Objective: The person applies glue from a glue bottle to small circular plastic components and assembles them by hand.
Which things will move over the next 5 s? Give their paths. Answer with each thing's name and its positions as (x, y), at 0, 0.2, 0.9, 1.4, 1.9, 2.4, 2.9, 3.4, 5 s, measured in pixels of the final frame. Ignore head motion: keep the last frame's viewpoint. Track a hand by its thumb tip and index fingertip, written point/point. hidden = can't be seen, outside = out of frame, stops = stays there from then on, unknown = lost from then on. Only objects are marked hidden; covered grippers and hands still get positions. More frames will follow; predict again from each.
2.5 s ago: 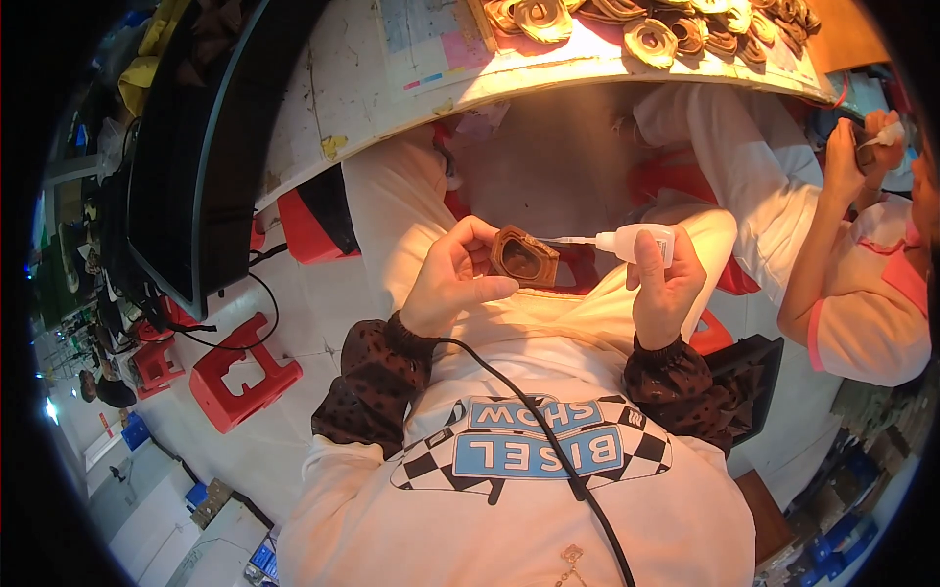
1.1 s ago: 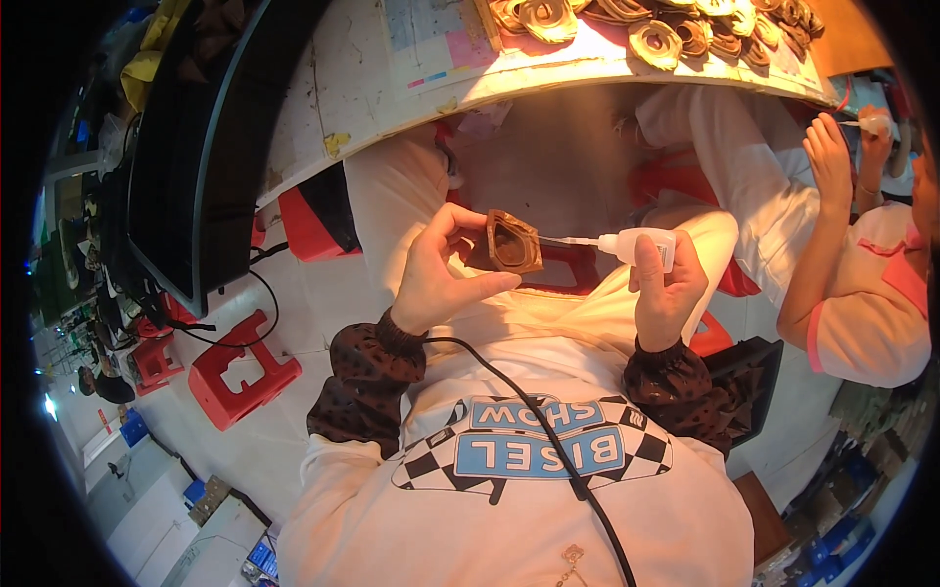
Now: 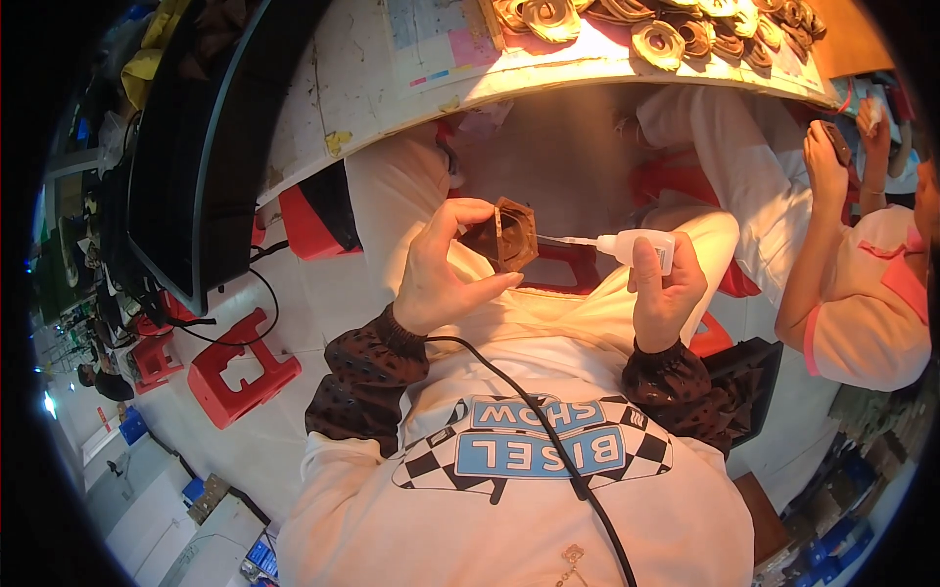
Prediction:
brown faceted hollow cone: (508, 236) (507, 231) (518, 222) (513, 218) (511, 220) (510, 220) (544, 234) (582, 266) (490, 276)
white glue bottle with long nozzle: (640, 249) (653, 243) (640, 226) (645, 228) (650, 231) (658, 227) (658, 220) (656, 226) (501, 83)
left hand: (510, 274)/(492, 212) (509, 270)/(491, 209) (515, 259)/(502, 193) (510, 250)/(496, 192) (515, 240)/(480, 188) (532, 257)/(474, 188) (554, 296)/(524, 182) (567, 325)/(592, 210) (453, 308)/(507, 240)
right hand: (636, 243)/(638, 248) (659, 235)/(648, 242) (652, 205)/(634, 220) unknown

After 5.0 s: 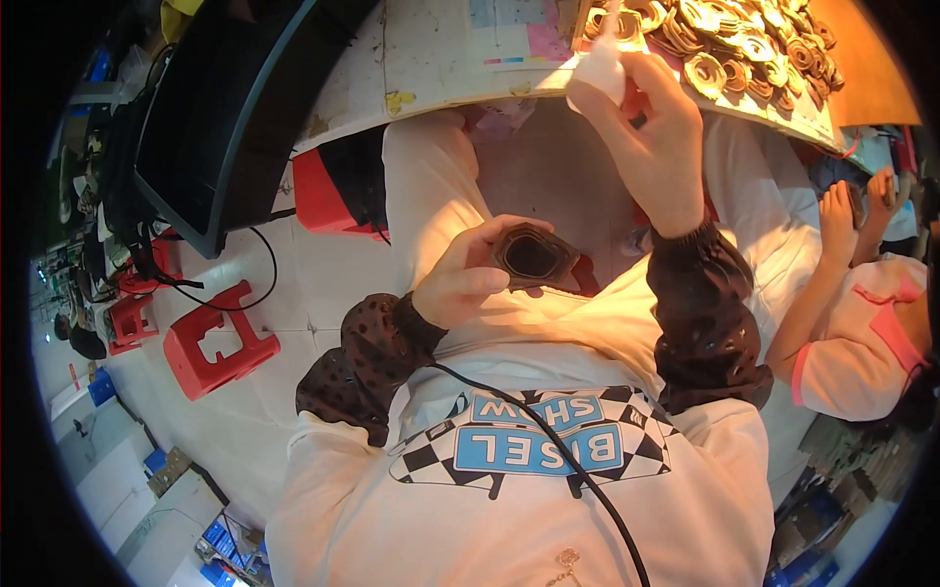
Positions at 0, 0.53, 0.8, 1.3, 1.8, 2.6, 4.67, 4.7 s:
brown faceted hollow cone: (535, 257) (515, 227) (492, 221) (502, 211) (533, 207) stops
white glue bottle with long nozzle: (599, 76) (497, 13) outside stops
left hand: (503, 281)/(547, 227) (478, 265)/(527, 207) (459, 255)/(497, 193) (461, 218)/(509, 186) (494, 205)/(537, 189) (497, 202)/(540, 185) (495, 184)/(545, 175) (500, 184)/(548, 175)
right hand: (586, 87)/(601, 73) (471, 36)/(499, 22) (434, 13)/outside (663, 53)/(669, 40) outside outside (742, 126)/(723, 127) (732, 146)/(714, 143)

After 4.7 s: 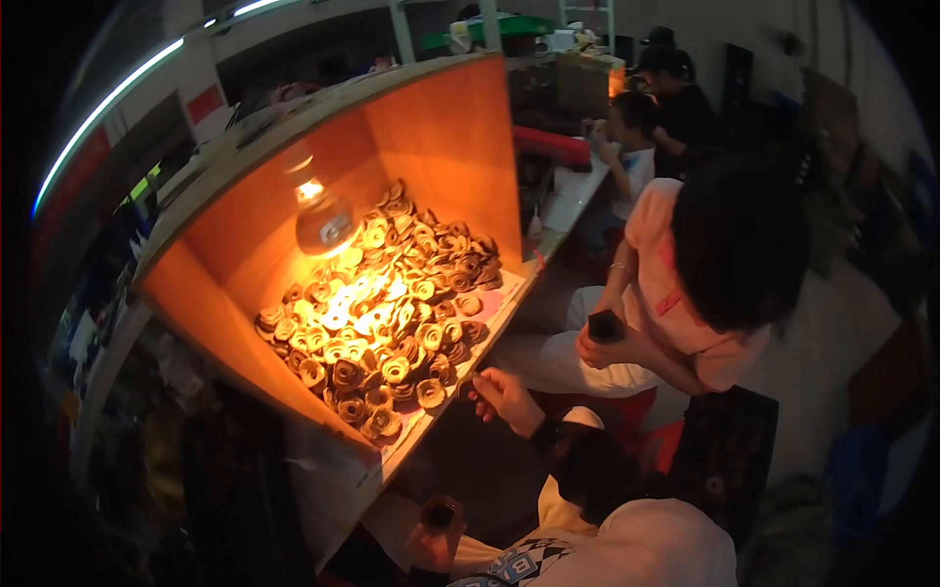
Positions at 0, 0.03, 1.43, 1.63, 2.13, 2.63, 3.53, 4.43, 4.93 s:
brown faceted hollow cone: (441, 515) (443, 515) (505, 510) (493, 508) (474, 519) (481, 516) (477, 519) (466, 517) (469, 514)
small brown circular piece: (472, 389) (477, 397) (552, 513) (532, 508) (511, 509) (520, 510) (519, 512) (514, 509) (524, 503)
left hand: (416, 525)/(436, 500) (418, 523)/(438, 499) (482, 510)/(513, 490) (469, 514)/(498, 488) (450, 525)/(474, 500) (456, 520)/(484, 495) (452, 524)/(482, 500) (444, 524)/(474, 499) (443, 519)/(473, 495)
right hand: (475, 380)/(473, 390) (486, 393)/(481, 400) (570, 528)/(572, 508) (564, 514)/(567, 492) (518, 514)/(518, 505) (527, 511)/(527, 503) (529, 513)/(531, 507) (525, 509)/(526, 504) (530, 502)/(532, 497)

